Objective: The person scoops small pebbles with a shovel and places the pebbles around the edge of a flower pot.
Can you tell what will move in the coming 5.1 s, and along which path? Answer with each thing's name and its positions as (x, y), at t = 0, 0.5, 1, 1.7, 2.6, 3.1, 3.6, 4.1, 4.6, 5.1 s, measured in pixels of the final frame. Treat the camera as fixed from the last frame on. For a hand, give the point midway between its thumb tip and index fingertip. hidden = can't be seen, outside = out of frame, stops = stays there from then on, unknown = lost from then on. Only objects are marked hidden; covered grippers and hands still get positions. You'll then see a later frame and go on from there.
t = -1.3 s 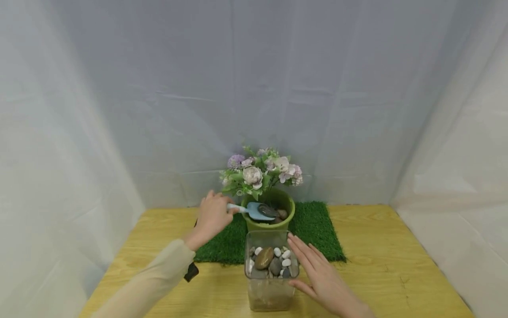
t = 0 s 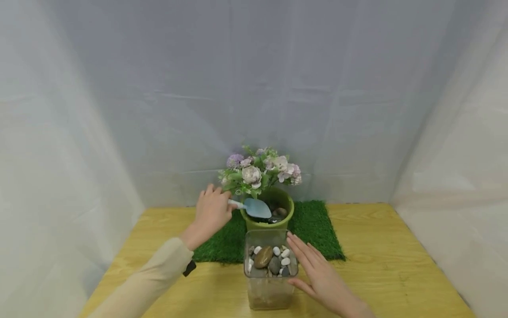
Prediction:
light blue shovel with white handle: (251, 207) (255, 220) (255, 240) (253, 260) (263, 244) (274, 251) (266, 254) (262, 254) (262, 255) (254, 244)
large brown oval pebble: (264, 257) (264, 257) (264, 257) (264, 257) hidden hidden hidden (285, 261) (286, 261) (277, 248)
left hand: (229, 202) (229, 213) (234, 228) (239, 237) (239, 231) (255, 234) (246, 240) (241, 241) (240, 243) (230, 236)

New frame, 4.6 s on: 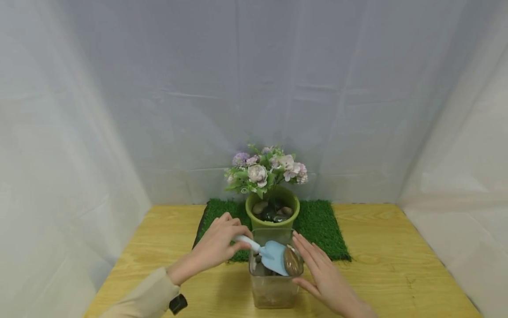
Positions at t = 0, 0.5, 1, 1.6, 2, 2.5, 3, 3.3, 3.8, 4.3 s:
light blue shovel with white handle: (268, 254) (259, 243) (241, 218) (239, 212) (239, 213) (241, 210) (241, 202) (245, 210) (242, 224) (253, 239)
large brown oval pebble: (291, 261) (282, 247) (262, 218) (259, 212) (259, 214) (266, 216) (266, 216) hidden hidden hidden
left hand: (246, 241) (235, 234) (217, 214) (217, 208) (219, 208) (221, 203) (218, 198) (219, 207) (215, 220) (228, 230)

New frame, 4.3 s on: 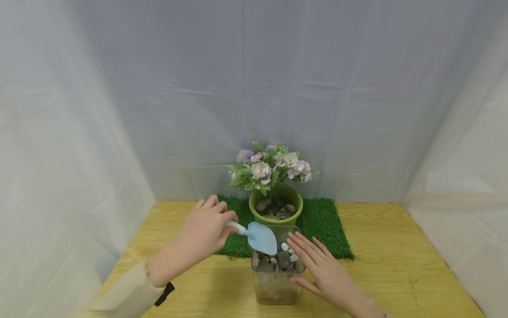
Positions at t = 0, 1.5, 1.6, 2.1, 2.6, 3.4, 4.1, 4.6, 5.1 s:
light blue shovel with white handle: (256, 235) (270, 247) (272, 249) (275, 254) (273, 252) (270, 250) (246, 223) (243, 204) (241, 196)
round gray pebble: (284, 260) (290, 260) (293, 262) (294, 264) (294, 262) (293, 257) (267, 224) (261, 206) (263, 210)
left hand: (231, 226) (251, 233) (252, 234) (254, 239) (247, 240) (239, 237) (214, 218) (215, 202) (215, 190)

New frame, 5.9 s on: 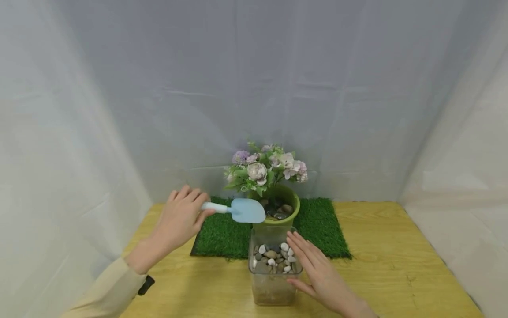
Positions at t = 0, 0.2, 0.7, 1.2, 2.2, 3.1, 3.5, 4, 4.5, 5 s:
light blue shovel with white handle: (239, 209) (248, 216) (264, 236) (257, 244) (263, 249) (276, 255) (273, 253) (268, 255) stops
bunch of small white and tan pebbles: hidden hidden hidden hidden (283, 264) (293, 265) stops
left hand: (208, 205) (217, 210) (241, 220) (240, 225) (246, 229) (253, 236) (247, 238) (241, 244) stops

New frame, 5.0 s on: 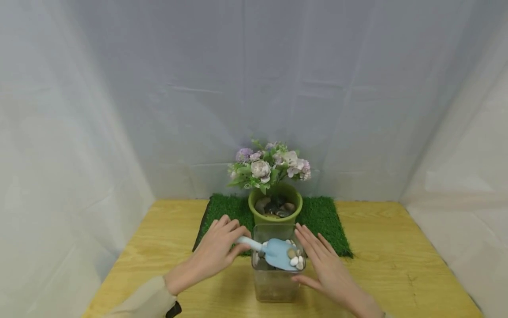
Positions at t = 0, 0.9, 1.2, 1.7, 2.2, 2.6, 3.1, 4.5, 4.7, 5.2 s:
light blue shovel with white handle: (271, 250) (254, 239) (254, 228) (262, 205) (266, 206) (265, 202) (262, 208) (267, 240) (269, 244) (271, 241)
bunch of small white and tan pebbles: (295, 259) (277, 240) (276, 228) (283, 204) (284, 209) (290, 211) stops
left hand: (245, 241) (225, 234) (225, 225) (235, 204) (246, 201) (245, 197) (234, 204) (244, 231) (247, 232) (249, 230)

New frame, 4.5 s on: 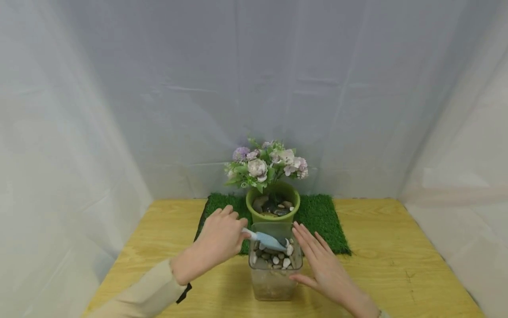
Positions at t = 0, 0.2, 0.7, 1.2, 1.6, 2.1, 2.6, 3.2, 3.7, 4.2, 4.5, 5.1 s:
light blue shovel with white handle: (264, 239) (266, 243) (268, 240) (275, 246) (274, 247) (278, 247) (274, 251) (273, 252) (268, 246) (257, 234) (261, 206) (274, 190)
small dark blue-gray pebble: (283, 243) (283, 243) (287, 249) (290, 256) (290, 260) (291, 260) (293, 265) (292, 260) (292, 255) (282, 237) (286, 206) hidden
left hand: (241, 231) (244, 232) (246, 230) (254, 230) (253, 232) (258, 232) (252, 234) (249, 238) (238, 235) (227, 229) (234, 206) (254, 188)

